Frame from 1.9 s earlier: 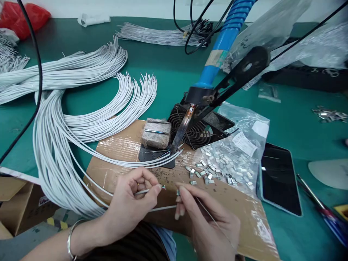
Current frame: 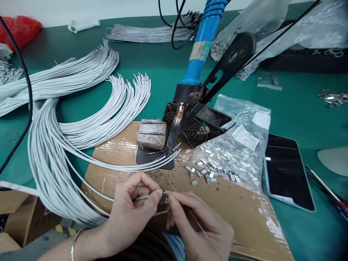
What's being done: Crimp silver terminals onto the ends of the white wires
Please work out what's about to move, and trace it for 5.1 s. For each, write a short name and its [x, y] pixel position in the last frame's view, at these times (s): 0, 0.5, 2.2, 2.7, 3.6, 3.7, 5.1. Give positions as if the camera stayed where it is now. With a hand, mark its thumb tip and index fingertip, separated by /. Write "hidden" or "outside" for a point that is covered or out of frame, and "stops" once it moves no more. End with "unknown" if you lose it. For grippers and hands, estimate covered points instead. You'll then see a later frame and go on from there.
thin solder wire: [200, 226] [207, 218] [199, 201] [199, 197] [208, 191] [208, 190] [206, 189]
white wire: [143, 197] [143, 197] [149, 169] [147, 166] [147, 159] stops
silver terminal: [166, 198] [167, 194] [169, 163] [167, 161] [167, 156] stops
left hand: [169, 193]/[155, 197] [168, 193]/[160, 201] [164, 166]/[161, 170] [162, 164]/[161, 167] [164, 155]/[162, 158] stops
right hand: [169, 195]/[165, 193] [172, 188]/[169, 190] [181, 177]/[183, 190] [180, 174]/[183, 189] [181, 163]/[185, 179] stops

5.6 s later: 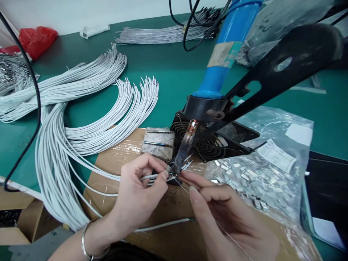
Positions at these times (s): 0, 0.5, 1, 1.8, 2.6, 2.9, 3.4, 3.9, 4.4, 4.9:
right hand: [188, 186]/[193, 204] [189, 187]/[193, 204] [188, 188]/[192, 206] [188, 186]/[191, 204] [187, 185]/[191, 203] [185, 187]/[189, 202] [185, 184]/[188, 201] [184, 186]/[187, 198] [183, 184]/[185, 198] [183, 185]/[186, 195]

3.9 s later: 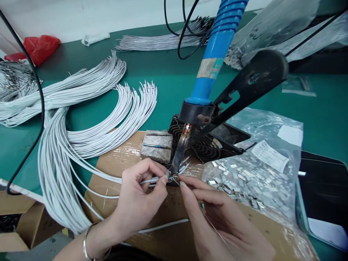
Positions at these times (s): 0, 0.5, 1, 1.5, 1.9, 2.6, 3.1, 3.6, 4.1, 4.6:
thin solder wire: [213, 228] [213, 228] [214, 228] [214, 227] [214, 229] [212, 227] [212, 227] [212, 227] [212, 227] [233, 239]
white wire: [148, 181] [148, 180] [150, 181] [149, 181] [149, 181] [149, 181] [148, 180] [149, 181] [149, 181] [150, 198]
silver terminal: [173, 178] [172, 177] [174, 177] [173, 178] [173, 177] [174, 177] [174, 177] [174, 177] [174, 177] [176, 193]
left hand: [169, 178]/[166, 182] [168, 177]/[165, 182] [169, 177]/[166, 182] [169, 176]/[165, 181] [167, 175]/[162, 180] [165, 171]/[162, 179] [166, 171]/[162, 178] [165, 172]/[161, 179] [168, 173]/[163, 179] [167, 191]/[165, 199]
right hand: [182, 186]/[185, 198] [181, 184]/[183, 197] [181, 185]/[184, 194] [182, 184]/[185, 197] [181, 183]/[182, 196] [183, 183]/[183, 197] [182, 185]/[183, 197] [182, 185]/[184, 197] [183, 184]/[184, 197] [202, 186]/[195, 189]

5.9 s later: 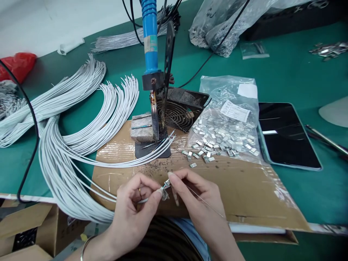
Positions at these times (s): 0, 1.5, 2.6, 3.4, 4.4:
thin solder wire: [203, 201] [210, 191] [211, 201] [209, 200] [186, 204]
white wire: [144, 201] [163, 185] [165, 183] [166, 184] [168, 180]
white wire: hidden [153, 184] [146, 198] [146, 197] hidden
silver terminal: [167, 183] [172, 179] [179, 175] [181, 177] [179, 174]
silver terminal: hidden hidden [168, 192] [168, 192] [163, 183]
left hand: [159, 188]/[157, 196] [163, 174]/[162, 183] [172, 188]/[163, 201] [170, 189]/[162, 200] [164, 177]/[162, 191]
right hand: [168, 172]/[171, 191] [176, 174]/[176, 177] [168, 189]/[171, 197] [167, 191]/[169, 197] [169, 185]/[162, 187]

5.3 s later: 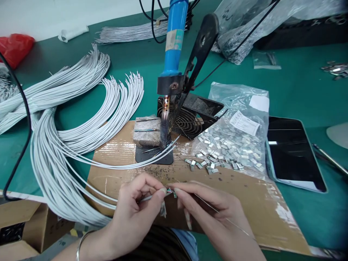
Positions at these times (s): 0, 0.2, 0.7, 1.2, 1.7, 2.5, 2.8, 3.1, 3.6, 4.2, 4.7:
thin solder wire: [220, 214] [215, 215] [229, 217] [222, 226] [237, 217] [212, 221] [212, 220] [214, 225] [207, 231] [225, 214] [213, 214]
white wire: hidden hidden [171, 190] [170, 191] [171, 191] [177, 187] [177, 186] [177, 187] [174, 189] [175, 186] [169, 184]
white wire: [146, 199] [145, 200] [146, 203] [146, 207] [145, 207] [147, 203] [147, 204] [147, 204] [148, 202] [148, 198] [148, 197]
silver terminal: [170, 191] [168, 191] [170, 196] [172, 202] [172, 201] [171, 201] [172, 200] [172, 200] [171, 199] [184, 189] [171, 192]
left hand: [165, 187]/[163, 199] [164, 186]/[162, 199] [167, 189]/[162, 202] [169, 196]/[164, 209] [169, 194]/[164, 205] [165, 192]/[168, 200] [166, 193]/[168, 201] [166, 190]/[167, 200] [166, 188]/[163, 197] [167, 189]/[162, 195] [168, 190]/[163, 197]
right hand: [173, 189]/[165, 189] [171, 191]/[164, 191] [182, 191]/[174, 187] [177, 203]/[168, 203] [188, 196]/[182, 197] [171, 196]/[168, 188] [173, 195]/[167, 189] [173, 195]/[166, 190] [172, 198]/[165, 192] [187, 185]/[183, 189] [174, 187]/[170, 183]

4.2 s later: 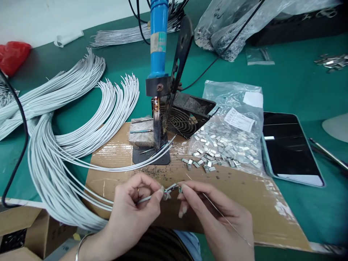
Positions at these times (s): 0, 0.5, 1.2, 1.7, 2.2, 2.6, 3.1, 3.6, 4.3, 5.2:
thin solder wire: [220, 213] [208, 214] [182, 179] [184, 183] [191, 180] [194, 181] [195, 182] [194, 182] [193, 183] [196, 183]
white wire: [171, 187] [165, 184] [158, 180] stops
white wire: [144, 199] [144, 198] [141, 182] [137, 167] [139, 163] stops
silver terminal: [180, 189] [167, 193] [164, 175] [156, 158] [156, 154] stops
left hand: [163, 190]/[158, 196] [164, 191]/[159, 198] [158, 175]/[153, 181] [155, 160]/[149, 165] [154, 154]/[151, 158] stops
right hand: [182, 185]/[179, 190] [169, 188]/[166, 184] [191, 176]/[189, 189] [170, 168]/[171, 178] [174, 162]/[175, 174] [176, 159]/[176, 173] [175, 161]/[177, 175] stops

